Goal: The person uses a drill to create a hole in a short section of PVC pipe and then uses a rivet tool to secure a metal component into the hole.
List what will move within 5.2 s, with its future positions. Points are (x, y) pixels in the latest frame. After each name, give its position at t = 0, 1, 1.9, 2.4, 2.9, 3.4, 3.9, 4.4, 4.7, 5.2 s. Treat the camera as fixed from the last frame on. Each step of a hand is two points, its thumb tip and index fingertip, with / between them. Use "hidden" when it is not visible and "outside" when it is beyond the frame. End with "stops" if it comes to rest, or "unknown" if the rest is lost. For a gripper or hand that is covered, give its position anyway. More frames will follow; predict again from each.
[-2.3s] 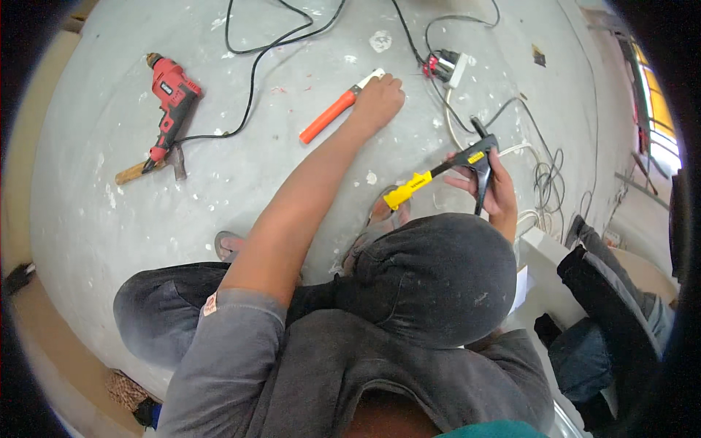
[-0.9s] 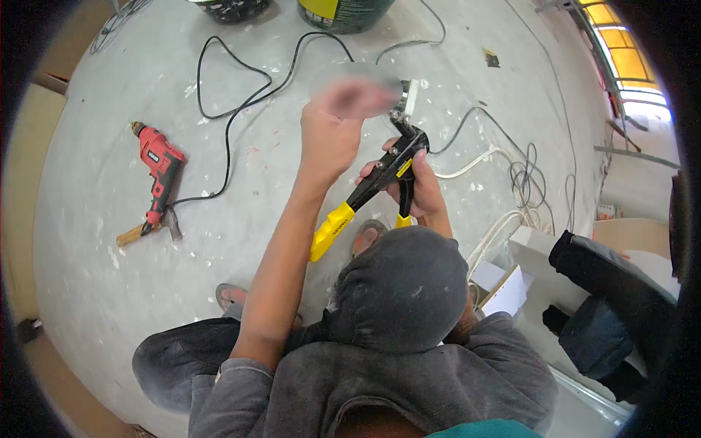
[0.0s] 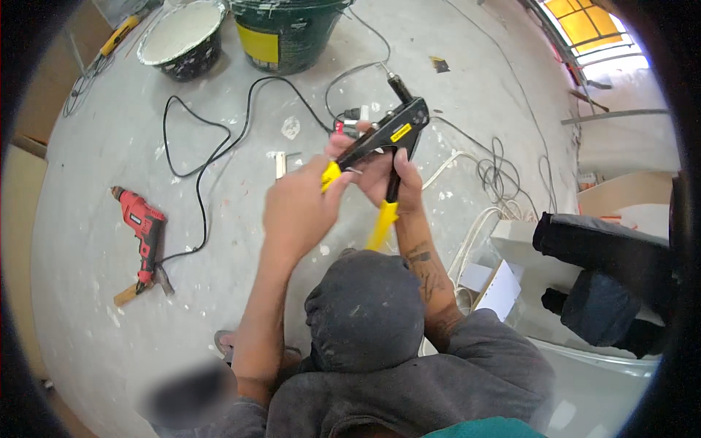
black rivet gun with yellow handles: (383, 145) (316, 210) (313, 205) (316, 202) (312, 195) (314, 189) (310, 161) (309, 164) (301, 162) (295, 165)
orange and white PVC pipe section: (280, 171) (274, 192) (274, 193) (273, 192) (277, 191) (277, 189) (261, 174) stops
left hand: (346, 180)/(324, 173) (280, 193)/(275, 193) (281, 195)/(280, 196) (283, 194)/(279, 192) (289, 196)/(285, 195) (295, 194)/(292, 191) (318, 180)/(329, 191) (303, 182)/(332, 181) (296, 185)/(326, 191) (299, 185)/(319, 194)
right hand: (406, 147)/(361, 127) (304, 181)/(308, 197) (293, 179)/(307, 197) (293, 175)/(306, 192) (292, 178)/(311, 192) (298, 174)/(316, 187) (277, 133)/(301, 155) (274, 161)/(299, 171) (276, 163)/(301, 174) (273, 170)/(292, 175)

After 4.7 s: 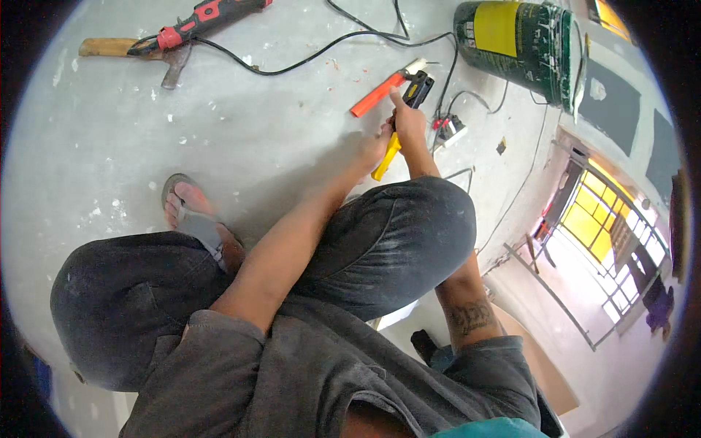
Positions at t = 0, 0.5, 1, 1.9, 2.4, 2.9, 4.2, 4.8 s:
black rivet gun with yellow handles: (403, 112) (396, 108) (403, 111) (405, 120) (389, 119) (400, 118) (394, 119) (425, 155)
left hand: (384, 122)/(389, 145) (382, 122)/(373, 137) (381, 117)/(392, 139) (415, 144)/(392, 150) (394, 161)/(373, 151) (378, 133)/(374, 146) (384, 165)/(364, 152) (394, 175)/(378, 169)
right hand: (388, 90)/(389, 115) (388, 95)/(386, 110) (391, 90)/(387, 110) (398, 97)/(391, 110) (381, 89)/(380, 111) (403, 95)/(394, 111) (379, 97)/(378, 112) (411, 137)/(402, 146)

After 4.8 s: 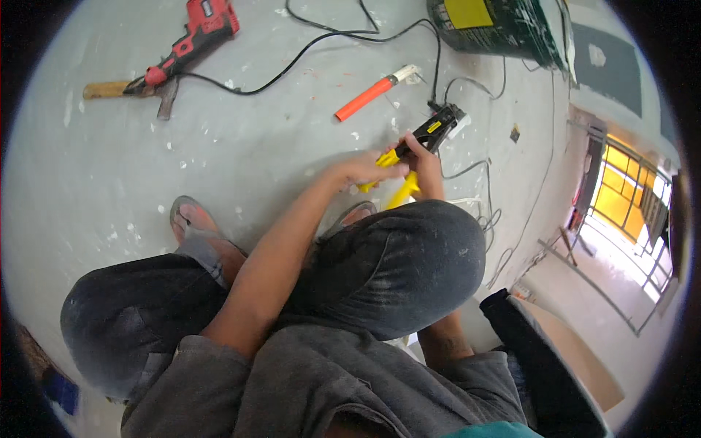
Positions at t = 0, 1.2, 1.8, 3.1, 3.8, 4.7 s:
black rivet gun with yellow handles: (416, 145) (416, 188) (428, 191) stops
orange and white PVC pipe section: (373, 93) (364, 78) (355, 103) (343, 107) (345, 109) (359, 94)
left hand: (390, 173)/(375, 170) (358, 91)/(344, 87) (342, 106)/(325, 104) (325, 114)/(333, 97) (307, 23)/(303, 18) (346, 102)/(354, 84)
right hand: (400, 130)/(394, 141) (400, 208)/(410, 203) (393, 209)/(397, 209) (383, 165)/(395, 162) (390, 163)/(394, 167) (364, 161)/(363, 160)

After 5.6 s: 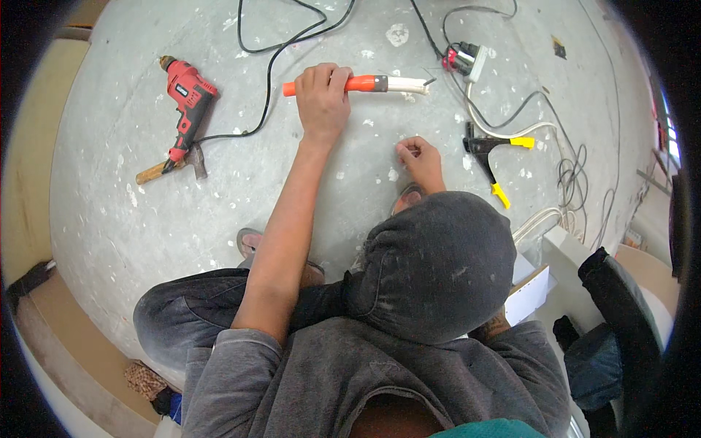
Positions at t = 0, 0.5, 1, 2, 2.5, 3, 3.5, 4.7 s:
orange and white PVC pipe section: (357, 84) (362, 80) (391, 39) (408, 4) (364, 45) (346, 101) (343, 91) (351, 101)
left hand: (343, 85)/(347, 74) (349, 66)/(352, 60) (401, 57)/(379, 42) (426, 30)/(406, 24) (368, 56)/(355, 53) (350, 107)/(339, 102) (342, 101)/(335, 98) (208, 56)/(187, 63)
right hand: (398, 147)/(399, 148) (400, 139)/(401, 141) (407, 141)/(406, 144) (400, 140)/(398, 141) (410, 125)/(407, 126) (399, 120)/(398, 119) (380, 120)/(381, 117) (454, 100)/(480, 75)

